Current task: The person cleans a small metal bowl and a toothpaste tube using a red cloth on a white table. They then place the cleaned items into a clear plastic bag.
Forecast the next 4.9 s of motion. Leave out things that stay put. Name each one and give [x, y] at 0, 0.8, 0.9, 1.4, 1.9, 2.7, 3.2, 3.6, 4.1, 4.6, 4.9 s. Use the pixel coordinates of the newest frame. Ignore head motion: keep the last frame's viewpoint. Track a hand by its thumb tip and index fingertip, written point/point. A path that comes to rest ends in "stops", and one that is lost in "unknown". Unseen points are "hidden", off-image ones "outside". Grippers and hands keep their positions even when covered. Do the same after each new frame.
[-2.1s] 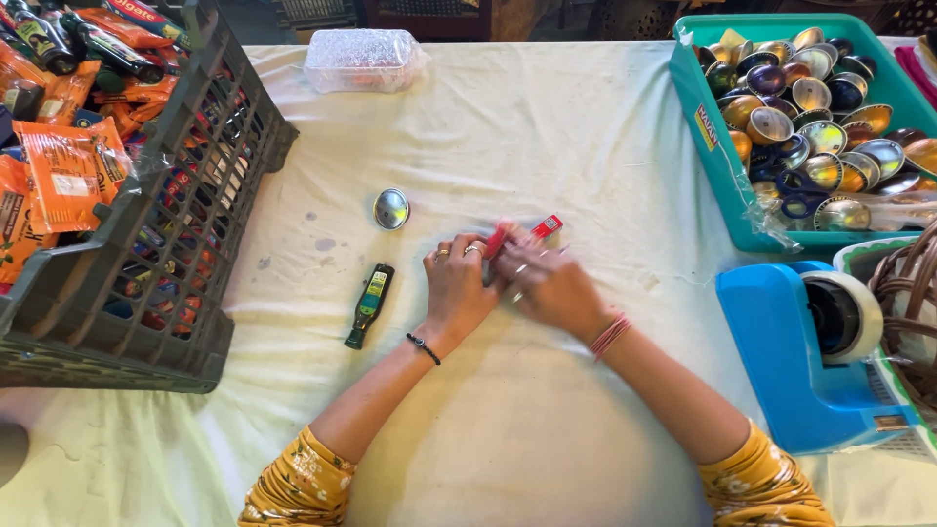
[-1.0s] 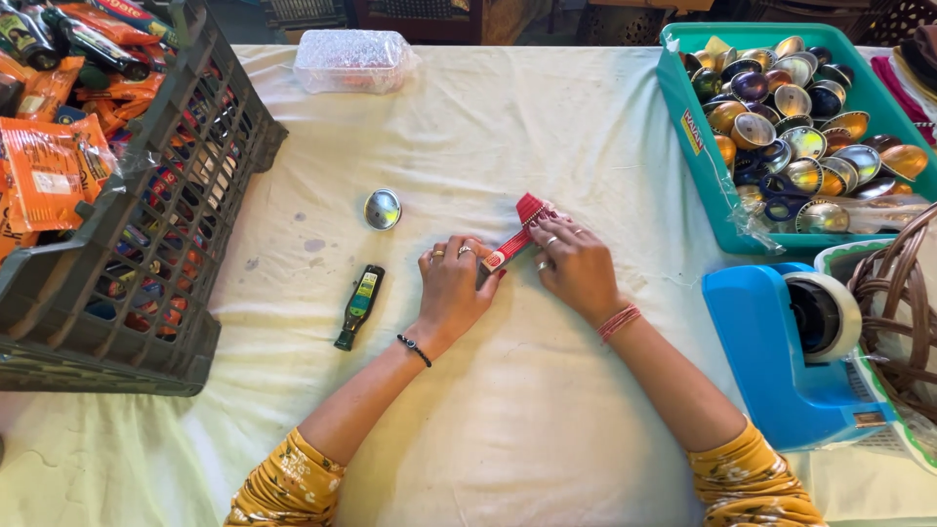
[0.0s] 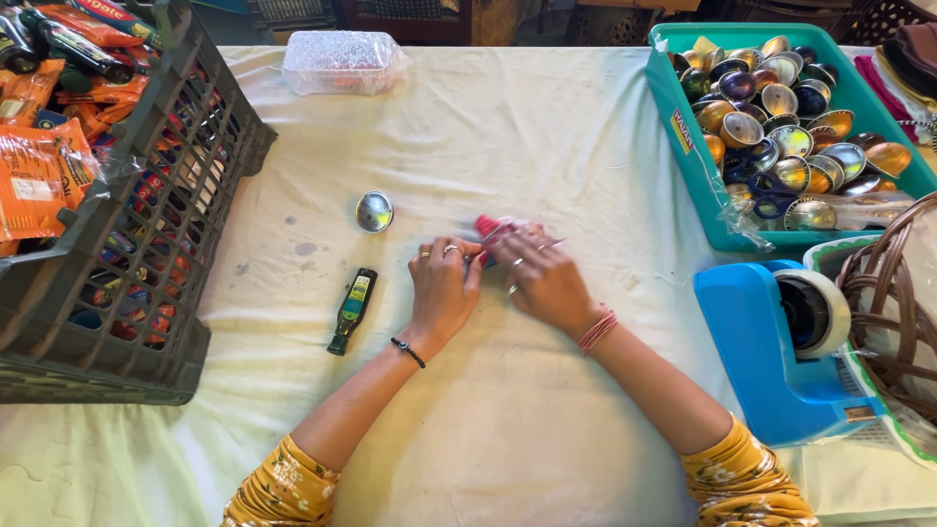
small toothpaste box: [483, 253] [501, 251] [498, 252] [492, 259] [512, 235] [509, 245] [501, 248] [497, 250] [492, 255] [492, 253] [513, 235]
red patterned cloth: [490, 228] [528, 211] [514, 217] [493, 228] [477, 241] [534, 205] [522, 204] [507, 214] [506, 214] [504, 215] [484, 246]
left hand: [480, 261]/[479, 252] [484, 274]/[471, 226] [484, 274]/[473, 225] [487, 278]/[465, 216] [486, 278]/[471, 221] [486, 273]/[483, 249] [492, 273]/[483, 249] [484, 271]/[476, 249] [482, 273]/[479, 250] [482, 271]/[476, 249] [477, 277]/[471, 244]
right hand: [514, 272]/[499, 239] [539, 255]/[522, 231] [537, 261]/[522, 236] [518, 270]/[500, 244] [508, 282]/[486, 256] [544, 246]/[531, 214] [539, 250]/[523, 216] [523, 263]/[505, 239] [522, 264]/[503, 242] [521, 268]/[503, 240] [502, 286]/[486, 260]

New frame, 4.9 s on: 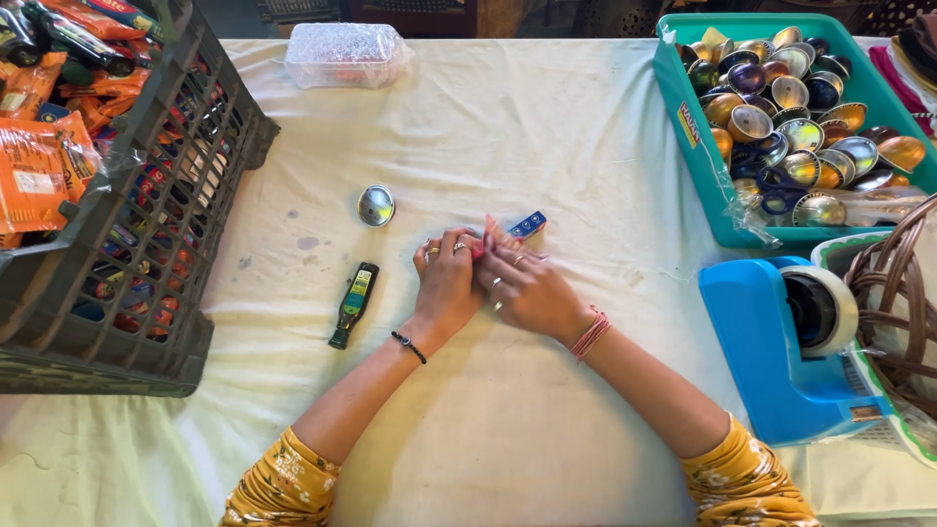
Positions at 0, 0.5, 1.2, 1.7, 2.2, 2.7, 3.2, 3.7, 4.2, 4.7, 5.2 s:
small toothpaste box: [517, 231] [518, 232] [505, 245] [502, 250] [496, 253] [487, 255] [522, 231] [526, 230] [486, 247] [514, 248] [501, 257]
red patterned cloth: [488, 242] [487, 244] [530, 204] [525, 201] [513, 211] [491, 226] [481, 233] [483, 227] [493, 222] [543, 210] [506, 223]
left hand: [480, 273]/[474, 240] [477, 275]/[477, 244] [497, 268]/[475, 216] [498, 275]/[491, 245] [496, 274]/[481, 222] [493, 274]/[478, 218] [490, 274]/[477, 216] [488, 268]/[478, 216] [487, 257]/[481, 219] [499, 267]/[485, 222] [507, 270]/[498, 227]
right hand: [504, 282]/[489, 256] [497, 287]/[484, 270] [544, 243]/[529, 216] [544, 254]/[530, 220] [535, 261]/[517, 232] [520, 270]/[503, 239] [510, 275]/[491, 251] [514, 269]/[487, 250] [521, 259]/[495, 234] [559, 220]/[552, 206] [524, 246]/[509, 235]

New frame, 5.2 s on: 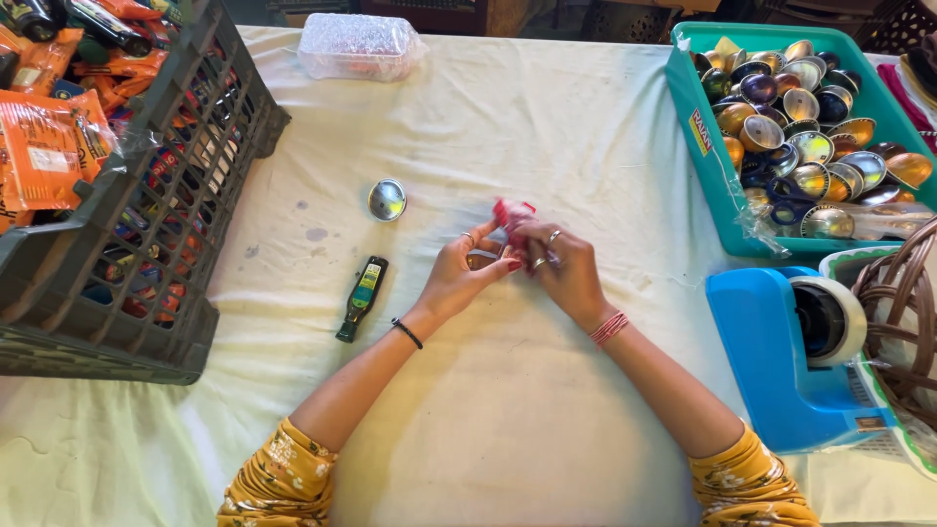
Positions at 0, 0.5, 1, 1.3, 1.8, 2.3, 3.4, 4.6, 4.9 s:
small toothpaste box: [508, 252] [497, 249] [491, 253] [493, 251] [488, 225] [520, 230] [457, 206] [397, 205] [397, 205]
red patterned cloth: [514, 218] [509, 212] [501, 215] [506, 213] [529, 241] [525, 275] [540, 231] [550, 221] [495, 240]
small dark green bottle: [363, 296] [363, 296] [363, 296] [363, 296] [363, 296] [363, 296] [363, 296] [526, 267] [498, 261]
left hand: [513, 265]/[506, 222] [487, 241]/[501, 231] [507, 261]/[506, 248] [503, 260]/[505, 230] [471, 226]/[480, 223] [514, 258]/[514, 221] [456, 236]/[433, 223] [521, 294]/[502, 248] [501, 269]/[492, 253]
right hand: [531, 242]/[517, 230] [527, 252]/[512, 223] [535, 259]/[508, 233] [533, 246]/[518, 224] [539, 240]/[528, 217] [529, 256]/[519, 247] [559, 230]/[554, 214] [570, 219]/[568, 207] [531, 250]/[516, 234]

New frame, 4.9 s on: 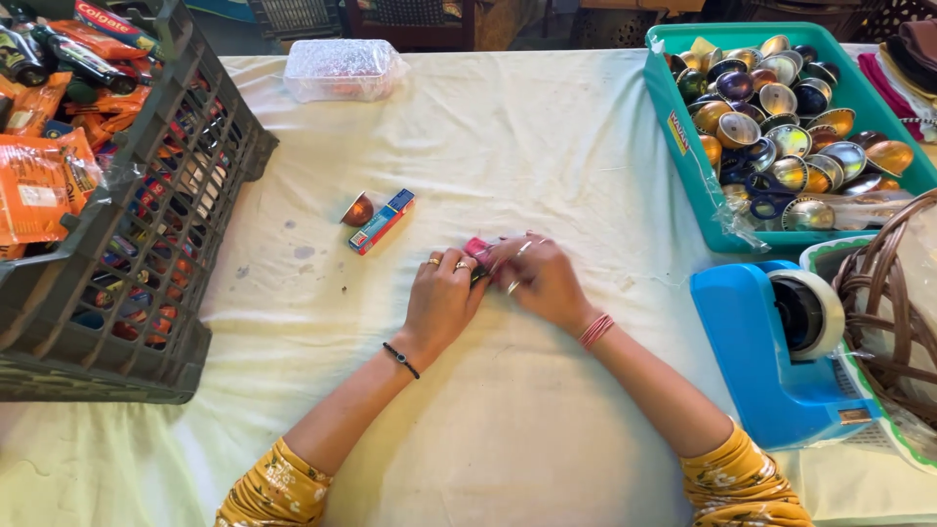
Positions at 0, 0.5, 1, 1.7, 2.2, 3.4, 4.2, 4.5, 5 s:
red patterned cloth: [480, 252] [475, 243] [484, 253] [498, 289] [525, 250] [510, 253] [498, 242] [503, 251] [480, 251]
small dark green bottle: [480, 272] [470, 269] [452, 259] [468, 249] [462, 258] [505, 287] [497, 277] [510, 269] [487, 279]
left hand: [488, 280]/[478, 265] [492, 274]/[466, 263] [474, 257]/[443, 237] [456, 250]/[442, 226] [464, 258]/[483, 253] [522, 301]/[505, 318] [506, 303]/[512, 287] [512, 311]/[521, 283] [504, 295]/[503, 303]
right hand: [515, 260]/[500, 245] [508, 279]/[483, 251] [491, 281]/[485, 245] [494, 265]/[482, 292] [550, 230]/[517, 231] [519, 246]/[495, 244] [505, 262]/[496, 216] [527, 250]/[513, 232] [501, 283]/[479, 255]

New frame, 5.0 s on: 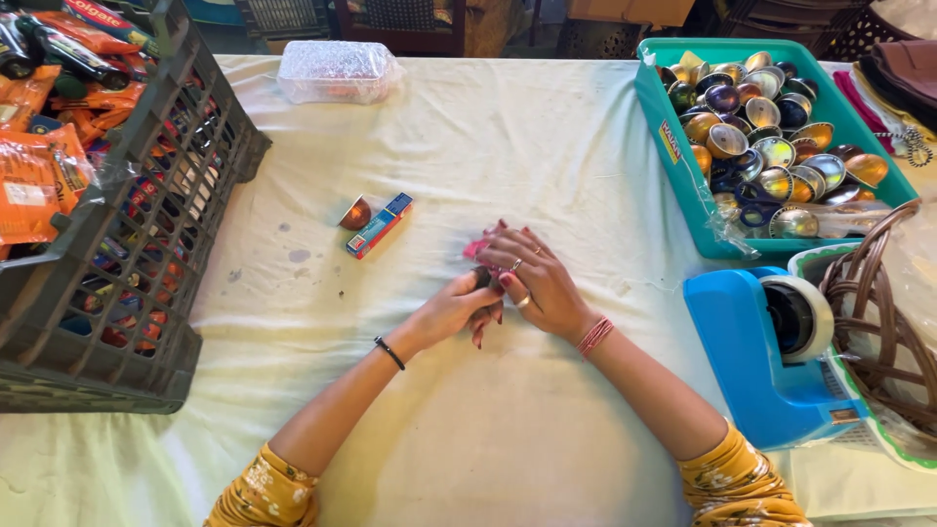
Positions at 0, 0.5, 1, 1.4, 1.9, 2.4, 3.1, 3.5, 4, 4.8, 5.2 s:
red patterned cloth: [479, 249] [492, 220] [475, 222] [490, 222] [488, 221] [477, 228] [483, 235] [490, 223] [476, 228] [536, 237] [510, 239]
small dark green bottle: [485, 277] [491, 268] [470, 270] [484, 275] [481, 274] [470, 271] [472, 275] [480, 280] [476, 266] [517, 263] [530, 273]
left hand: [500, 293]/[499, 301] [490, 290]/[493, 287] [427, 232]/[488, 260] [448, 246]/[493, 282] [443, 239]/[493, 276] [433, 232]/[487, 263] [463, 253]/[485, 266] [477, 265]/[492, 244] [482, 276]/[483, 239] [504, 285]/[508, 247] [541, 321]/[510, 309]
right hand: [500, 280]/[477, 253] [514, 265]/[497, 222] [505, 279]/[485, 228] [508, 267]/[491, 223] [508, 271]/[491, 223] [508, 282]/[482, 237] [497, 266]/[480, 230] [504, 261]/[488, 226] [508, 263]/[487, 231] [562, 216]/[532, 227] [541, 225]/[521, 237]

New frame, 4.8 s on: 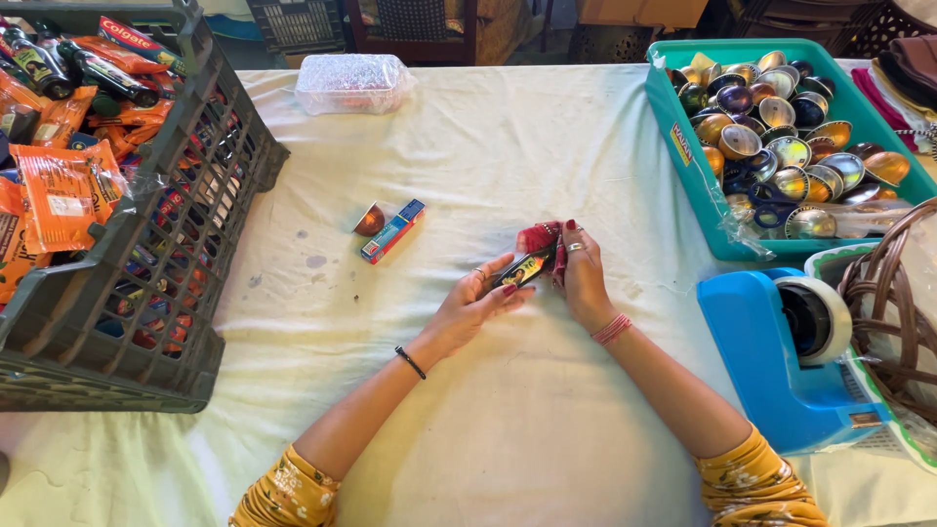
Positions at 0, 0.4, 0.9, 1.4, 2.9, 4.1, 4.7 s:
red patterned cloth: [543, 243] [517, 245] [491, 279] [519, 269] [630, 265] stops
small dark green bottle: [524, 269] [536, 279] [471, 266] [497, 289] [446, 246] [453, 252] [453, 252]
clear plastic bag: hidden hidden hidden hidden hidden [883, 208] [787, 175]
left hand: [512, 291]/[515, 253] [549, 327]/[518, 315] [511, 295]/[461, 227] [517, 305]/[509, 282] [446, 265]/[433, 236] outside [718, 203]/[723, 193]
right hand: [569, 221]/[540, 234] [548, 231]/[529, 243] [500, 271]/[493, 286] [528, 241]/[514, 283] unknown

